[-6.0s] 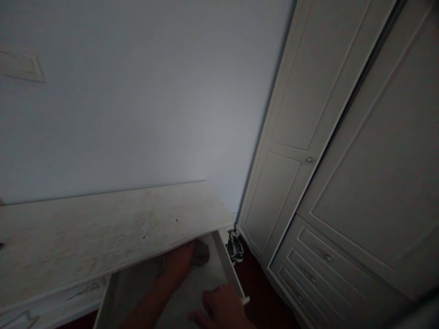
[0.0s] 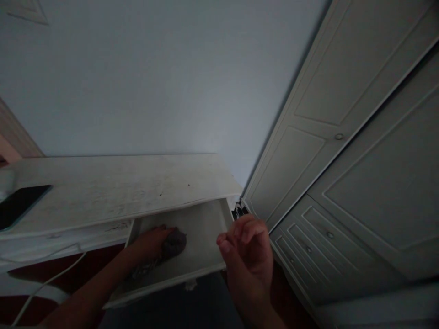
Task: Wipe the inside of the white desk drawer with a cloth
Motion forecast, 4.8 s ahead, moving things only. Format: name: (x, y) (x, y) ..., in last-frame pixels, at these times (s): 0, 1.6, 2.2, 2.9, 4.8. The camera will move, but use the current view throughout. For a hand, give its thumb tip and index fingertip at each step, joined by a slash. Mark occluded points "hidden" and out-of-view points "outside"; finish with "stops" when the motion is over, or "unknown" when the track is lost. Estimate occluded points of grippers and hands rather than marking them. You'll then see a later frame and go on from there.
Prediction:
grey patterned cloth: hidden (173, 219) (203, 248) (206, 209) (116, 261)
right hand: (223, 238)/(240, 243) (201, 267)/(197, 265) (199, 257)/(201, 266) (205, 251)/(206, 260) (205, 249)/(205, 260)

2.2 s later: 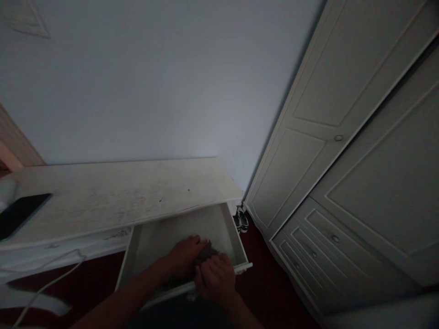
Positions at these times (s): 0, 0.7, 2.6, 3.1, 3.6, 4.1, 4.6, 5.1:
grey patterned cloth: (204, 255) (207, 214) (115, 271) (143, 248) (204, 258) (213, 229) (171, 278) (210, 276)
left hand: (198, 259)/(207, 244) (201, 220)/(205, 207) (134, 269)/(131, 269) (140, 254)/(144, 236) (203, 270)/(210, 257) (207, 232)/(213, 217) (156, 295)/(177, 274) (190, 292)/(206, 266)
right hand: (199, 265)/(202, 275) (206, 259)/(207, 269) (206, 257)/(206, 269) (206, 258)/(207, 269) (206, 260)/(206, 269) (208, 265)/(207, 270) (206, 265)/(207, 272) (232, 260)/(225, 256)

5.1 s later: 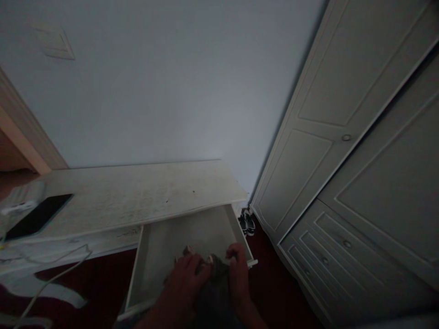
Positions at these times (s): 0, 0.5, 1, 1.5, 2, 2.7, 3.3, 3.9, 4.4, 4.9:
grey patterned cloth: (213, 276) (158, 294) (183, 281) (206, 269) (163, 279) (203, 273) (229, 261) (221, 263) (218, 266) (205, 268)
left hand: (194, 290)/(210, 266) (150, 314)/(171, 285) (163, 268)/(170, 254) (155, 269)/(164, 255) (149, 275)/(158, 266) (158, 272)/(159, 272) (158, 272)/(161, 268) (157, 271)/(161, 265) (156, 272)/(160, 266) (157, 272)/(158, 272)
right hand: (234, 260)/(227, 256) outside/(153, 279) unknown

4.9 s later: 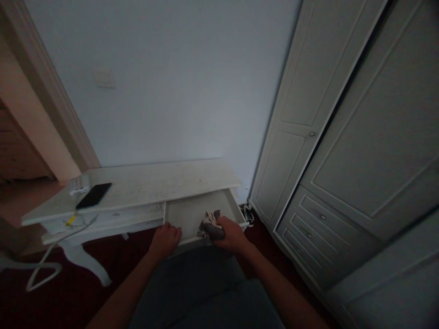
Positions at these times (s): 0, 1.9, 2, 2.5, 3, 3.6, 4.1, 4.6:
grey patterned cloth: (211, 228) hidden (221, 225) (215, 225) (216, 225) (213, 229) (186, 237) (239, 211)

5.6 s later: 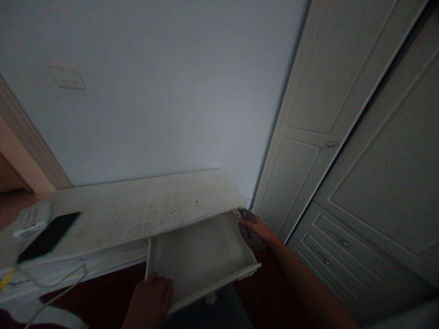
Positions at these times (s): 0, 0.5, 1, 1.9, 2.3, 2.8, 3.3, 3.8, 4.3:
grey patterned cloth: (247, 223) (238, 241) (225, 268) (218, 274) (188, 316) (193, 282) (239, 259) (180, 290) (238, 264)
left hand: (159, 295)/(172, 286) (168, 283)/(172, 289) (168, 275)/(175, 266) (160, 295)/(167, 278) (162, 278)/(171, 273) (173, 287)/(172, 289) (168, 289)/(173, 282) (167, 293)/(169, 289) (166, 290)/(174, 280)

